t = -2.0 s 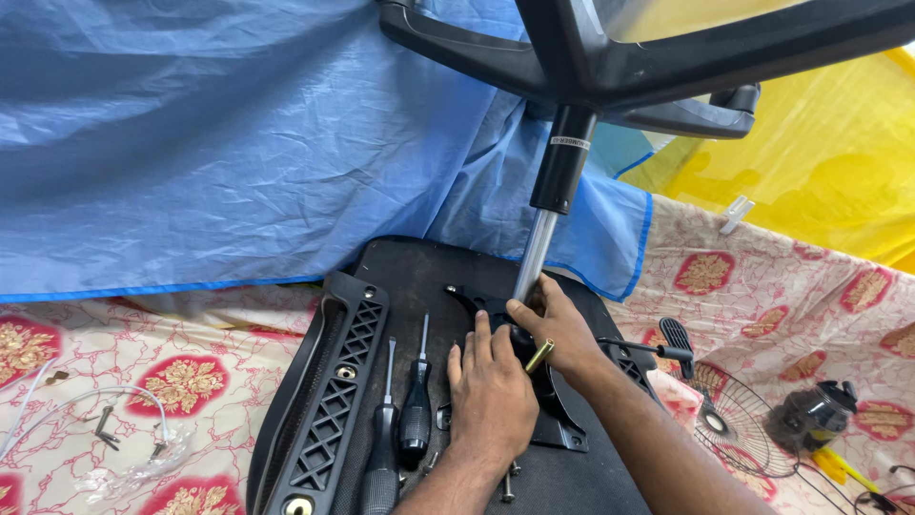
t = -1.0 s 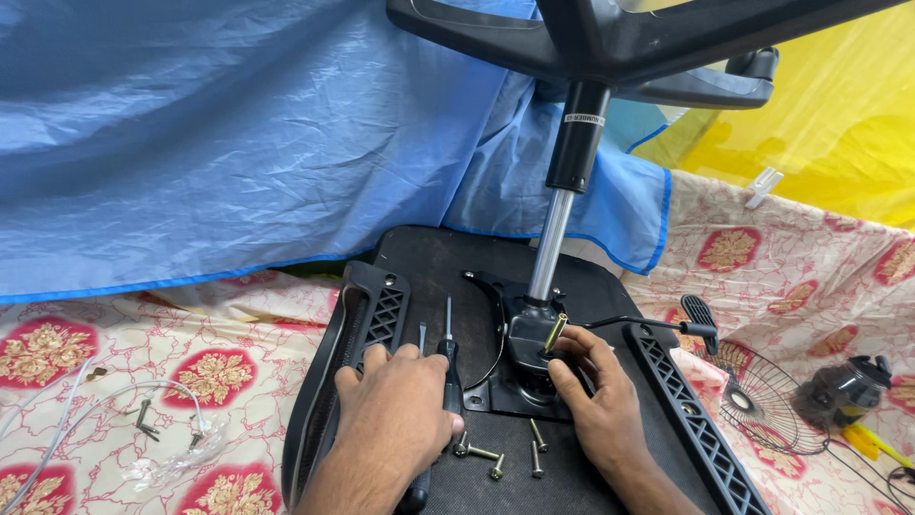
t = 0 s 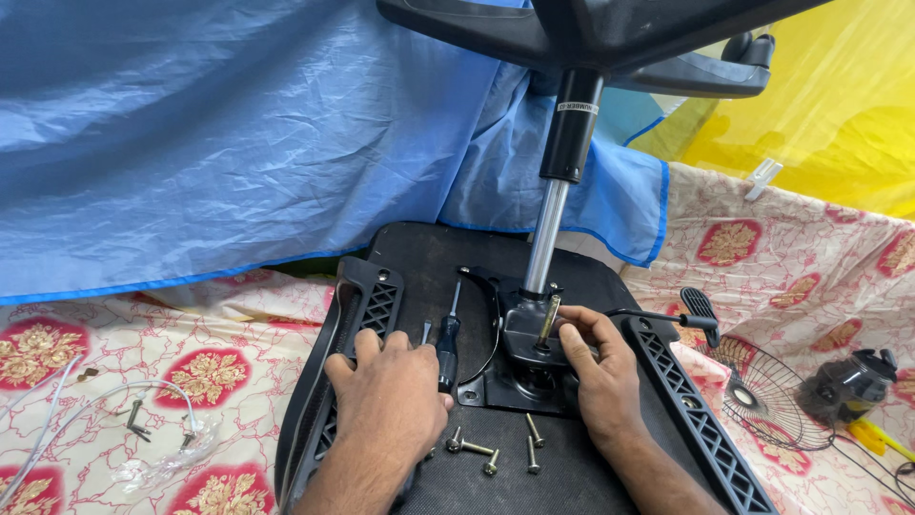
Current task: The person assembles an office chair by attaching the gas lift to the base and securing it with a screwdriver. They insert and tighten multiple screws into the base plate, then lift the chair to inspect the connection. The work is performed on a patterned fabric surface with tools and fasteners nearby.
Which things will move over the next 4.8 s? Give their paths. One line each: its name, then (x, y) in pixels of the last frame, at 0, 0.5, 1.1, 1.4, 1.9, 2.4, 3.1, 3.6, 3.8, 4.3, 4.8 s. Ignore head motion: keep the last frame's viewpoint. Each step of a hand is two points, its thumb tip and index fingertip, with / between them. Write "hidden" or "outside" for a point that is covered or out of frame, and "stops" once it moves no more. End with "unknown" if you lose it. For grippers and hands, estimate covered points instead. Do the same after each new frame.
black-handled Phillips screwdriver: (448, 340) (443, 328) (439, 314) (438, 316) (461, 337) (473, 304) (483, 282) (637, 247) (679, 231) (622, 224) (643, 215)
left hand: (450, 409)/(423, 382) (434, 369)/(417, 345) (425, 327)/(412, 325) (428, 329)/(417, 322) (458, 350)/(428, 344) (460, 308)/(434, 326) (470, 337)/(471, 308) (483, 283)/(475, 277) (509, 276)/(495, 256) (548, 240)/(551, 245) (596, 277)/(602, 270)
right hand: (568, 331)/(558, 315) (599, 340)/(588, 335) (574, 355)/(570, 344) (545, 377)/(553, 341) (547, 371)/(565, 332) (492, 388)/(481, 320) (474, 349)/(462, 299) (649, 247)/(675, 217) (692, 210)/(754, 184) (621, 217)/(667, 173) (620, 223)/(671, 175)

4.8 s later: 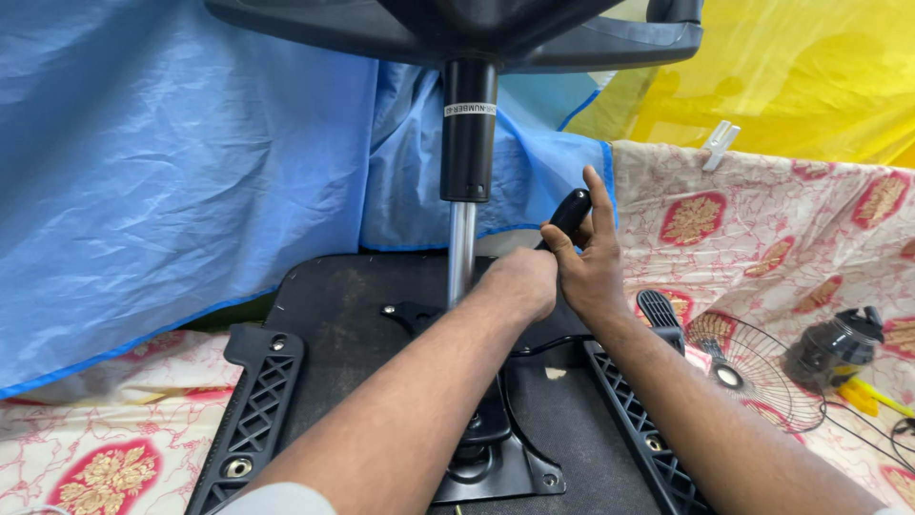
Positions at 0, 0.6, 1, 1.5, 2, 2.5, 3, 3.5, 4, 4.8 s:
black-handled Phillips screwdriver: (562, 223) (542, 231) (531, 227) (509, 223) (519, 223) (514, 217) stops
left hand: (525, 295)/(532, 282) (510, 326)/(484, 281) (513, 326)/(487, 277) (518, 321)/(478, 268) (517, 323)/(476, 276) (518, 322)/(474, 273) (515, 321)/(474, 273) (515, 321)/(477, 275) (512, 321)/(483, 277) (508, 313)/(473, 273)
right hand: (541, 230)/(591, 167) (532, 227)/(573, 170) (520, 226)/(556, 162) (496, 220)/(511, 163) (548, 165)/(527, 162) (545, 163)/(528, 145) (538, 172)/(527, 164) (526, 187)/(519, 166) (527, 181)/(532, 161) (535, 185)/(519, 165)

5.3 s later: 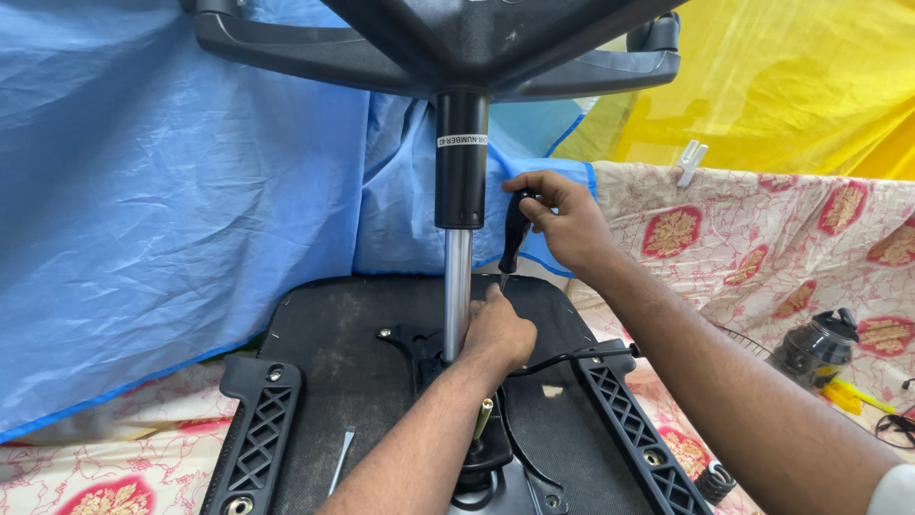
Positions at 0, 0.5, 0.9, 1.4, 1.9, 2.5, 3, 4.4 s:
right hand: (523, 205)/(509, 191) (513, 216)/(539, 205) (527, 214)/(517, 189) (519, 228)/(517, 192) (518, 223)/(516, 197) (519, 211)/(516, 190) (524, 212)/(526, 195) (533, 211)/(532, 192)

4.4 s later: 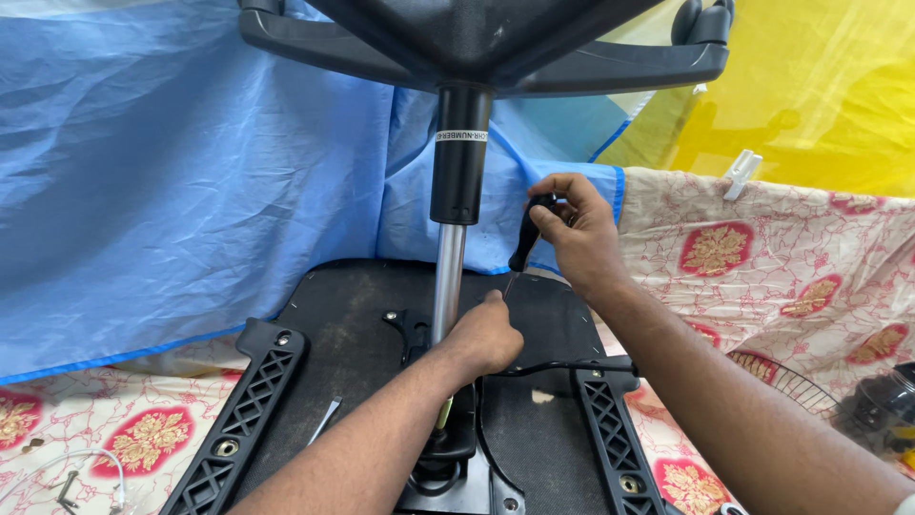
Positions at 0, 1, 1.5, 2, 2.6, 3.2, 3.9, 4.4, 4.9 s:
left hand: (496, 343)/(489, 290) (505, 342)/(484, 291) (508, 341)/(483, 291) (521, 338)/(488, 291) stops
right hand: (531, 209)/(531, 189) (530, 201)/(548, 183) (545, 193)/(544, 184) (529, 202)/(529, 186) (512, 215)/(532, 200) (518, 218)/(538, 208) (541, 208)/(531, 194) (562, 215)/(574, 178) (550, 216)/(554, 190)

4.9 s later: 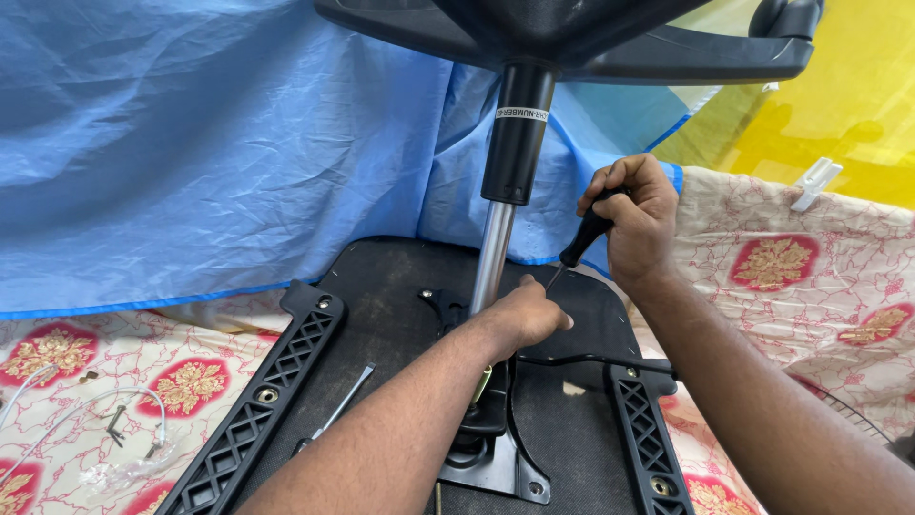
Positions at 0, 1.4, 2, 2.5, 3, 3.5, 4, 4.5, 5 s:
black-handled Phillips screwdriver: (580, 242) (562, 232) (569, 231) (564, 231) (556, 235) (550, 234) (555, 226) (550, 229) (548, 231)
left hand: (565, 324)/(525, 280) (573, 324)/(537, 268) (564, 322)/(535, 268) (540, 319)/(527, 267) (533, 323)/(525, 267) (537, 325)/(522, 268) (534, 333)/(533, 276) (543, 336)/(532, 278) (546, 336)/(538, 282)
right hand: (605, 207)/(613, 180) (578, 202)/(575, 174) (590, 202)/(596, 183) (590, 194)/(588, 167) (569, 195)/(573, 176) (556, 183)/(586, 177) (581, 186)/(577, 168) (563, 186)/(580, 170) (554, 191)/(576, 178)

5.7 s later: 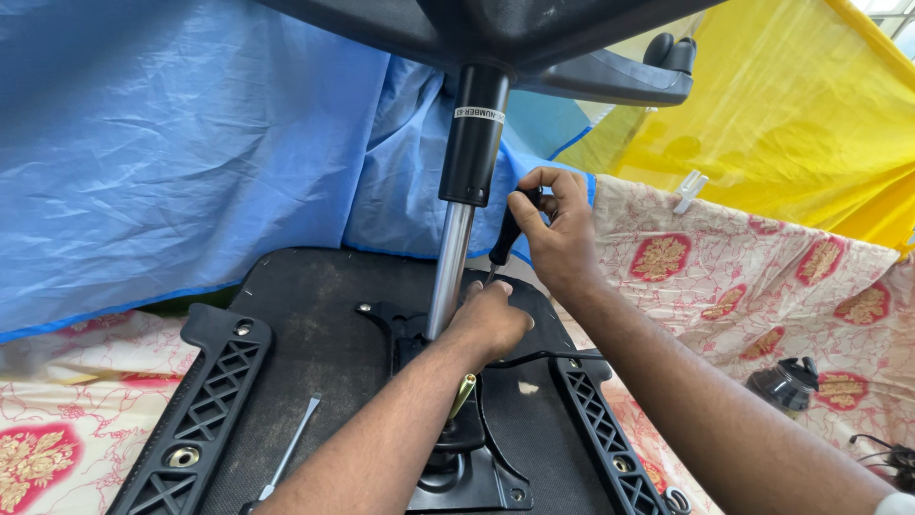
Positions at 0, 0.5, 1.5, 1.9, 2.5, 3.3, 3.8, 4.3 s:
black-handled Phillips screwdriver: (506, 237) (495, 232) (482, 239) (485, 239) (500, 239) (515, 235) (514, 239) (508, 240)
left hand: (521, 327)/(501, 288) (511, 287)/(503, 278) outside (268, 16)/outside (392, 77)/(402, 59) (514, 258)/(485, 221) (505, 306)/(480, 279) (509, 303)/(493, 282)
right hand: (515, 198)/(524, 186) (511, 196)/(514, 178) (495, 202)/(496, 188) (500, 204)/(500, 188) (521, 204)/(523, 188) (527, 209)/(547, 198) (534, 204)/(551, 193) (506, 212)/(546, 186)

